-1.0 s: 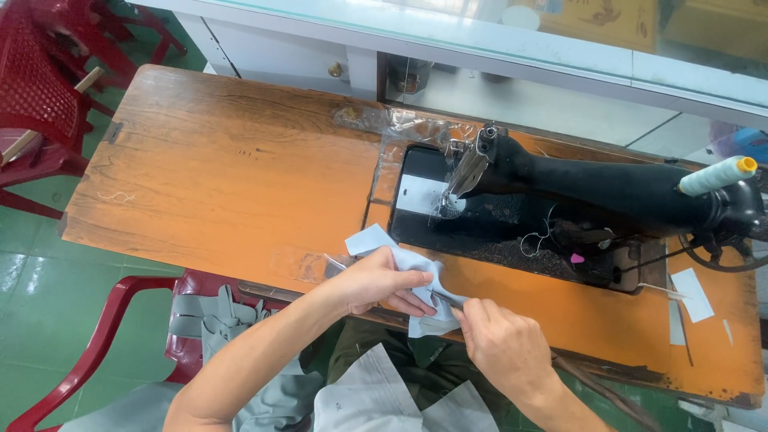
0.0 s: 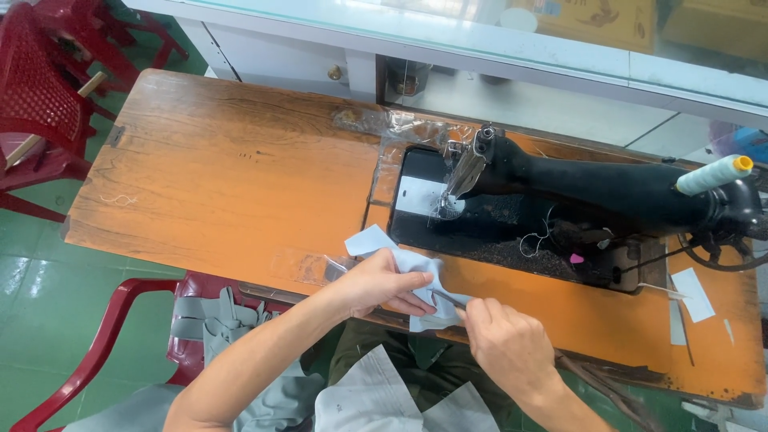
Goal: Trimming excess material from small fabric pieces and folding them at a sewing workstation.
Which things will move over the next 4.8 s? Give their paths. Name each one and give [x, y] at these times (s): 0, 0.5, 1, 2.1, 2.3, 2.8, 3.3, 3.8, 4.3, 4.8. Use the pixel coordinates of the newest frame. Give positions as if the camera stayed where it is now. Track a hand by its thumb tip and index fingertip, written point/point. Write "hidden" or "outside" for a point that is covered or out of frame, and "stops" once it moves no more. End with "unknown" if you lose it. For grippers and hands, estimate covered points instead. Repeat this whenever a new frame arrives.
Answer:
light blue fabric piece: [415, 274] [417, 273] [416, 273] [387, 281] [361, 361] [452, 333] [452, 320] [463, 335] [457, 346] [446, 339]
large rusty scissors: [560, 360] [561, 362] [561, 362] [563, 286] stops
left hand: [434, 281]/[441, 287] [438, 279]/[445, 291] [436, 281]/[446, 287] [395, 301]/[379, 308] [396, 363]/[359, 326] [436, 325]/[443, 303] [445, 326]/[438, 312] [439, 340]/[425, 347] [435, 352]/[432, 349] [435, 339]/[435, 328]
right hand: [459, 313]/[478, 323] [462, 316]/[476, 321] [461, 315]/[477, 321] [482, 265]/[484, 255] [452, 333]/[451, 253] [457, 313]/[457, 311] [449, 338]/[516, 293] [471, 338]/[476, 340] [463, 348]/[472, 346] [458, 340]/[472, 345]

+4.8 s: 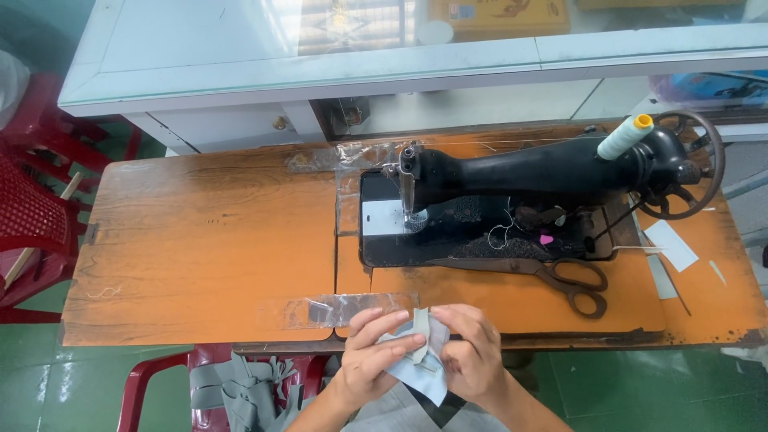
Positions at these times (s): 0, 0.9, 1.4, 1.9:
light blue fabric piece: [420, 354] [416, 340] [405, 338] [403, 349]
left hand: [411, 356]/[402, 347] [409, 329]/[420, 317] [422, 345]/[406, 340] [409, 342]/[408, 330]
right hand: [431, 352]/[448, 352] [427, 317]/[430, 334] [420, 333]/[416, 330] [422, 344]/[417, 339]

